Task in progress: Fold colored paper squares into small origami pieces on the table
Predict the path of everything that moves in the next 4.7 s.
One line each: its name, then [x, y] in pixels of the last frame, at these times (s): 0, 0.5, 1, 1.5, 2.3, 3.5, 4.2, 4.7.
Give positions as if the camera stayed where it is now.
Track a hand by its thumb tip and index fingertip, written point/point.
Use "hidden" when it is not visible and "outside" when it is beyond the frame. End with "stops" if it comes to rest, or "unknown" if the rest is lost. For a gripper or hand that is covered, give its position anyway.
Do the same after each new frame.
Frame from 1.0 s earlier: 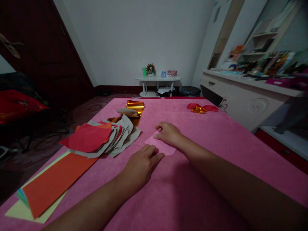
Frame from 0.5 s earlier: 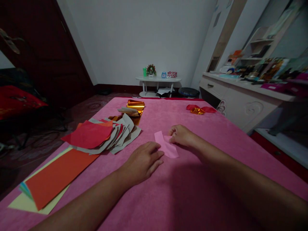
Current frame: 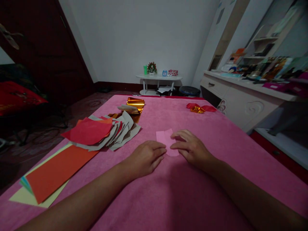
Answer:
pink paper square: [167, 141] [170, 144] [170, 143] [172, 147] [177, 167] [166, 161] [164, 157] [164, 156]
left hand: [164, 157]/[169, 152] [167, 160]/[169, 160] [170, 167]/[171, 161] [169, 162]/[170, 161] [169, 153]/[168, 149] [169, 147]/[177, 147] [150, 172]/[162, 175] [160, 174]/[166, 171]
right hand: [178, 148]/[171, 148] [175, 153]/[174, 158] [174, 152]/[174, 154] [165, 135]/[163, 133] [193, 169]/[198, 176] [176, 165]/[171, 164] [174, 165]/[175, 169] [175, 165]/[171, 168]

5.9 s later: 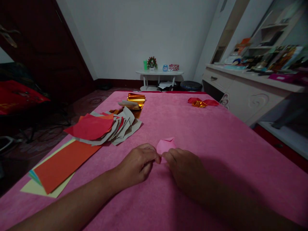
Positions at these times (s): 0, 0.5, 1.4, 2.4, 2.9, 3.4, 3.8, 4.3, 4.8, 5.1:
pink paper square: [166, 148] [166, 149] [164, 147] [174, 143] [160, 154] [160, 155] [160, 155] [160, 155] [160, 150] [159, 149]
left hand: [149, 163]/[161, 165] [150, 147]/[161, 145] [158, 140]/[165, 141] unknown
right hand: [172, 163]/[167, 165] [165, 165]/[164, 170] [165, 165]/[158, 160] [189, 149]/[183, 148] [181, 147]/[174, 149] [175, 163]/[170, 163] [174, 163]/[169, 159] [174, 162]/[167, 158] [172, 158]/[167, 158] [170, 150]/[169, 155]

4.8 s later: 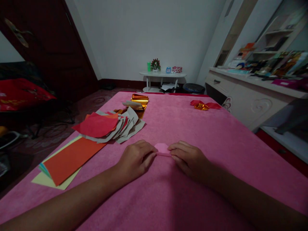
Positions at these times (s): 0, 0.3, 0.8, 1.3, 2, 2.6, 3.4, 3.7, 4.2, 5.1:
pink paper square: [163, 150] [162, 149] [162, 148] [161, 148] [162, 146] [162, 145] [165, 142] [164, 140] [163, 139] [161, 142]
left hand: [155, 154]/[158, 154] [158, 153]/[154, 154] [155, 148]/[150, 151] [159, 149]/[154, 147] [164, 143]/[155, 153] [157, 138]/[155, 148] [160, 142]/[159, 141] [161, 142]/[159, 138] [154, 140]/[158, 134] [158, 144]/[161, 141]
right hand: [174, 158]/[170, 158] [173, 150]/[172, 155] [170, 147]/[173, 150] [166, 148]/[169, 148] [166, 142]/[168, 146] [168, 141]/[169, 144] [171, 136]/[169, 138] [171, 137]/[169, 138] [169, 137]/[167, 139] [165, 143]/[163, 140]

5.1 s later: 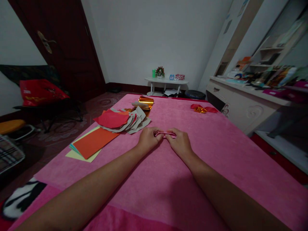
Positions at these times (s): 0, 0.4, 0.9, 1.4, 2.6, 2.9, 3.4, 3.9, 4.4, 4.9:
left hand: [162, 135]/[164, 134] [157, 132]/[161, 131] [161, 130]/[156, 136] [162, 129]/[156, 135] [160, 126]/[157, 136] [160, 125]/[157, 134] [160, 127]/[158, 133] stops
right hand: [168, 134]/[166, 133] [174, 134]/[168, 134] [172, 131]/[172, 137] stops

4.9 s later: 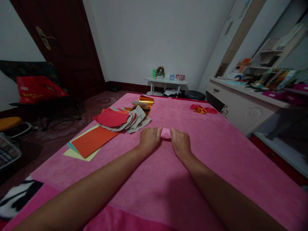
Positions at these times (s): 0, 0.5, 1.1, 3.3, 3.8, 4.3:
pink paper square: [166, 133] [166, 132] [198, 115] [211, 112] stops
left hand: [161, 128]/[158, 134] [161, 127]/[159, 134] [158, 124]/[157, 138] [149, 117]/[151, 128] [114, 82]/[125, 101] [149, 109]/[153, 115]
right hand: [172, 129]/[171, 136] [173, 128]/[170, 136] [206, 115]/[204, 120] unknown

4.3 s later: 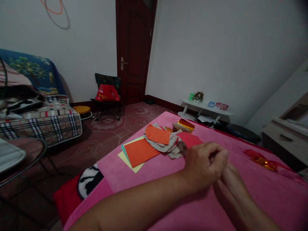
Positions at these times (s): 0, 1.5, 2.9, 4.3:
red paper square: hidden [208, 185] [224, 177] [232, 177]
left hand: [222, 153]/[224, 160] [200, 187]/[213, 190] [221, 178]/[216, 175] [223, 178]/[212, 183]

